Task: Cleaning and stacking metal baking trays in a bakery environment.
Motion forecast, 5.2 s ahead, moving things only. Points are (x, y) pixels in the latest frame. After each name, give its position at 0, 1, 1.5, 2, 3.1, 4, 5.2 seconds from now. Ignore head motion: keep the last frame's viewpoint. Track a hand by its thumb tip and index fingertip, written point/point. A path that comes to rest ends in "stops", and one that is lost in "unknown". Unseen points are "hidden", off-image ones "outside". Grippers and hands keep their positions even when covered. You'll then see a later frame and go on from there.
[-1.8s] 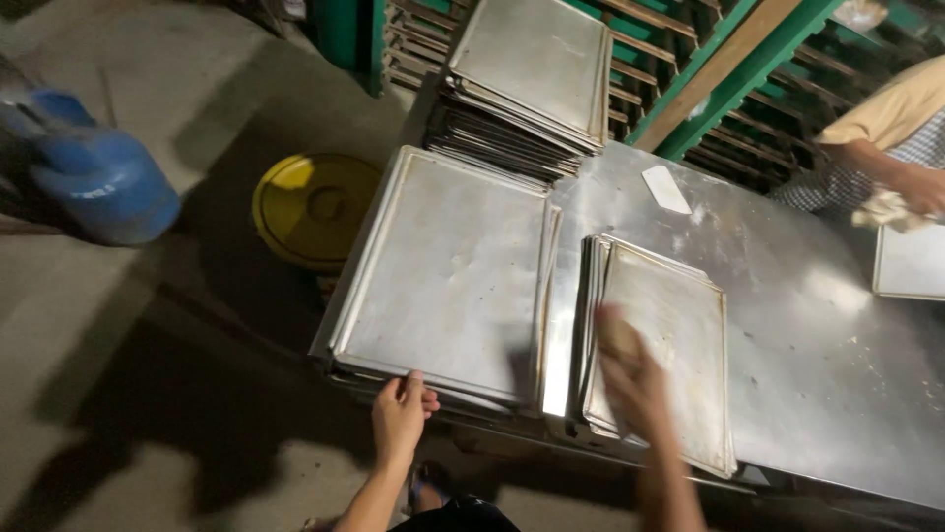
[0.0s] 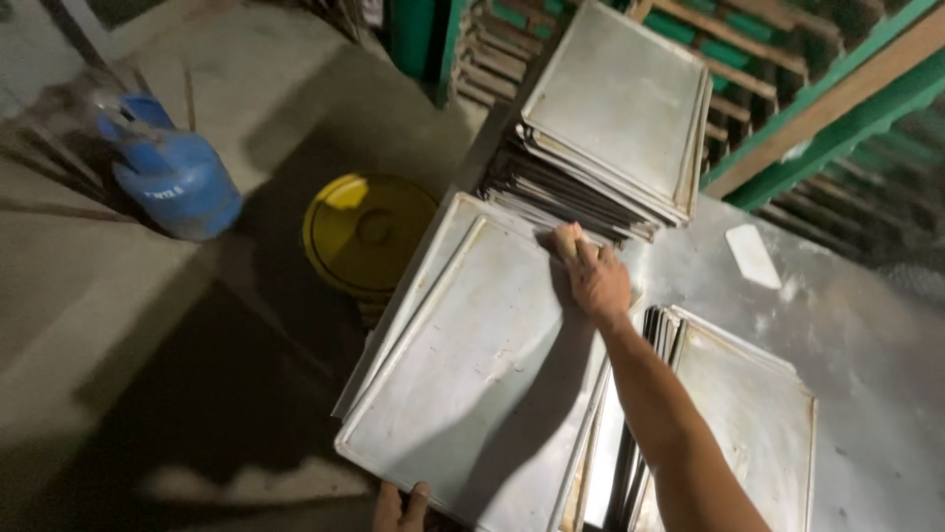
red and white wiping cloth: (573, 241) (450, 301) (479, 222) (349, 448) (602, 286) (538, 252) (604, 427)
metal baking tray: (484, 377) (479, 390) (484, 381) (482, 389) (469, 398) (477, 400) (441, 332)
left hand: (423, 481)/(398, 458) (427, 487)/(411, 457) (429, 479)/(410, 447) (433, 492)/(428, 460) (406, 487)/(410, 498) (410, 487)/(407, 472) (427, 474)/(437, 422)
right hand: (565, 261)/(574, 241) (455, 319)/(465, 307) (473, 232)/(481, 207) (369, 465)/(353, 426) (597, 298)/(605, 301) (528, 266)/(533, 250) (567, 472)/(601, 453)

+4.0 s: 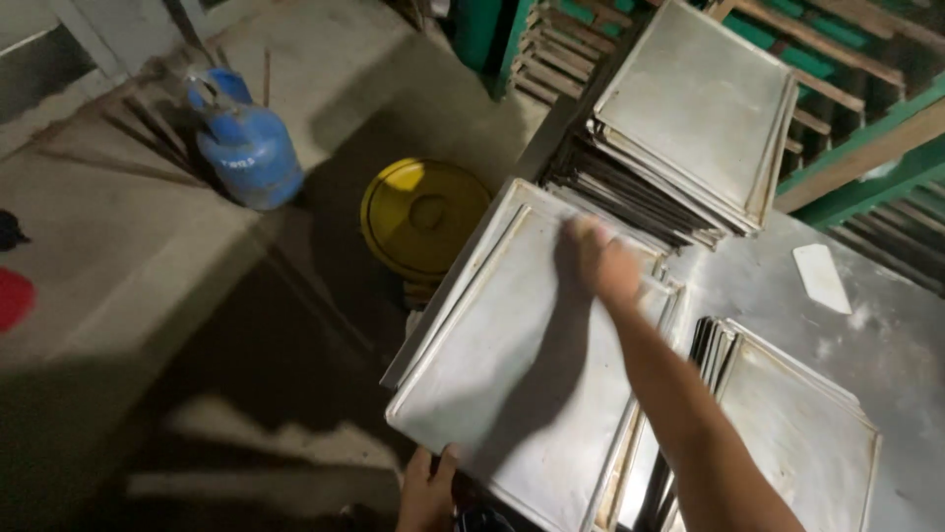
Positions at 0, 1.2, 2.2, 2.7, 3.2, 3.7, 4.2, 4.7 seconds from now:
red and white wiping cloth: (594, 236) (654, 398) (573, 239) (329, 465) (483, 208) (391, 352) (433, 474) outside
metal baking tray: (524, 369) (511, 277) (464, 353) (477, 360) (478, 378) (458, 383) (486, 323) (747, 470)
left hand: (454, 445)/(451, 433) (480, 421)/(489, 379) (435, 463)/(428, 448) (432, 486)/(435, 454) (412, 490)/(419, 478) (372, 448)/(410, 429) (351, 445)/(452, 413) outside
right hand: (582, 250)/(589, 235) (613, 437)/(649, 423) (584, 260)/(589, 232) (366, 497)/(332, 456) (486, 228)/(495, 201) (398, 383)/(406, 337) outside/(457, 457) outside

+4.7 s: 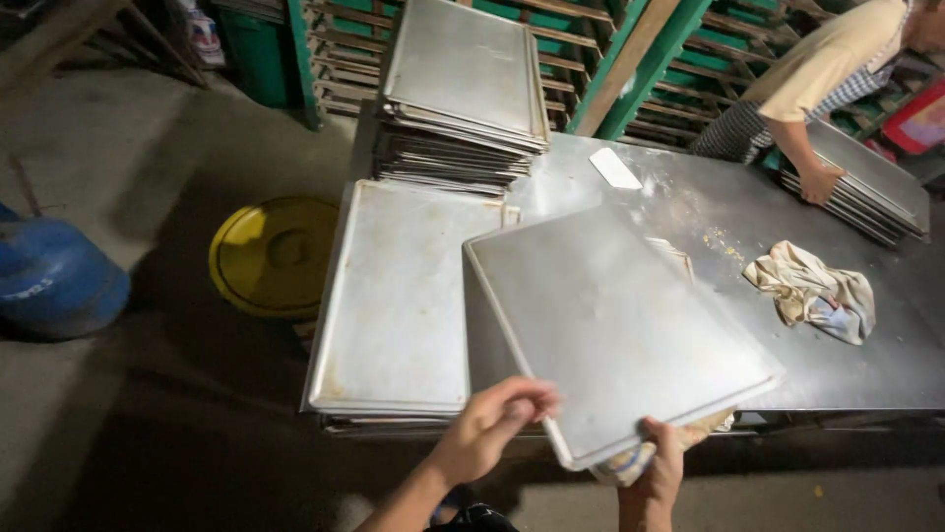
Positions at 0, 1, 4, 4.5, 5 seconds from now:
red and white wiping cloth: (632, 461) (753, 480) (316, 417) (337, 218) (356, 190)
metal baking tray: (617, 328) (617, 303) stops
metal baking tray: (402, 296) (402, 296) hidden hidden (318, 285)
left hand: (517, 406)/(549, 394) (402, 454)/(416, 461) unknown
right hand: (646, 422)/(657, 408) (726, 457)/(744, 462) (340, 435)/(325, 406) (347, 238)/(348, 217) (356, 205)/(363, 192)

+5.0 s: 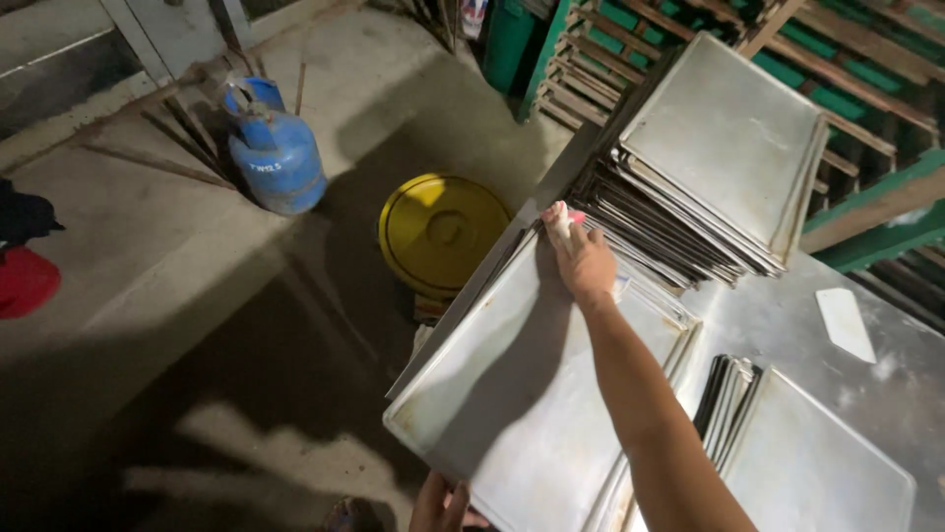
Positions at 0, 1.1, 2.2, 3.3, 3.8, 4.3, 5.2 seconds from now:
red and white wiping cloth: (564, 225) outside (578, 377) (385, 471) (586, 237) (493, 346) outside
metal baking tray: (534, 392) (559, 382) (517, 405) hidden hidden (533, 385) (672, 519)
left hand: (465, 476)/(457, 451) (512, 509)/(549, 468) (450, 477)/(480, 506) unknown
right hand: (557, 240)/(570, 229) outside (579, 406)/(590, 395) (408, 511)/(396, 464) (576, 261)/(591, 242) (484, 387)/(509, 339) outside

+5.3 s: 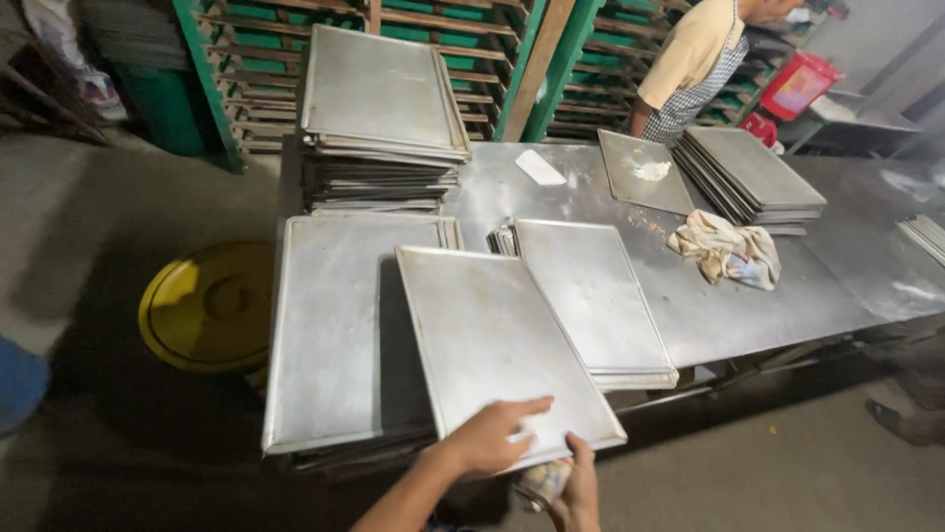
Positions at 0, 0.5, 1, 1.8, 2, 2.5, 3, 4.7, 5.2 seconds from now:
red and white wiping cloth: (542, 482) (626, 398) (709, 413) (345, 370) (330, 407) (371, 313) (384, 214) (300, 215) (288, 210)
metal baking tray: (496, 352) (598, 308) (573, 281) stops
metal baking tray: (347, 328) (347, 328) (347, 328) (363, 311) (360, 312) (370, 335) (372, 354) hidden hidden
left hand: (525, 443)/(543, 399) (359, 395)/(360, 381) (362, 390)/(369, 380) (362, 425)/(368, 425) (365, 429)/(360, 419) (366, 441)/(361, 430) (367, 463)/(349, 461) unknown
right hand: (571, 436)/(548, 428) (654, 364)/(635, 366) (695, 394)/(699, 420) (361, 395)/(358, 363) (351, 434)/(341, 393) (385, 334)/(382, 303) (398, 229)/(391, 205) (312, 229)/(312, 210) (305, 224)/(301, 212)

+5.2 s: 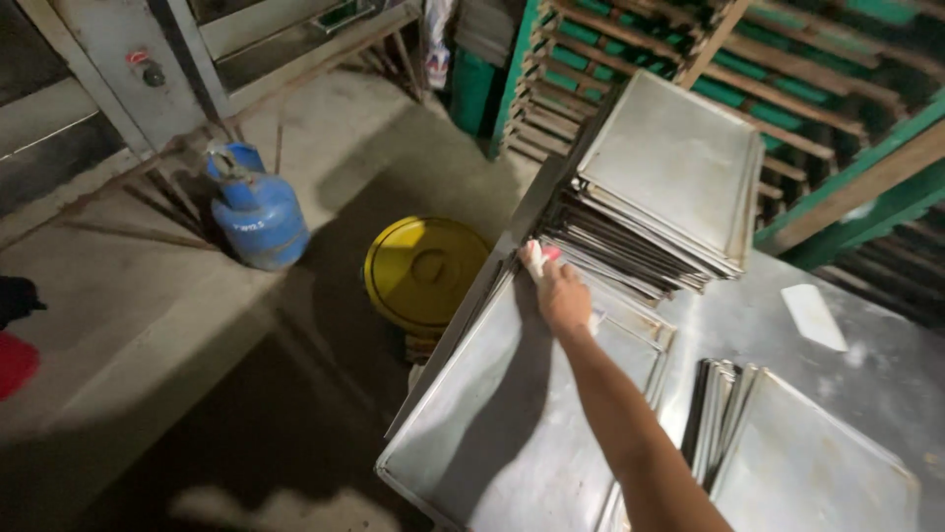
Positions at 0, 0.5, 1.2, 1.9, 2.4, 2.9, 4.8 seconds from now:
red and white wiping cloth: (539, 262) (435, 415) (477, 445) (526, 481) (501, 434) (599, 302) (503, 295)
metal baking tray: hidden (549, 398) (552, 403) (530, 382) (512, 413) (494, 418) hidden
right hand: (547, 282)/(549, 269) (444, 451)/(447, 414) unknown

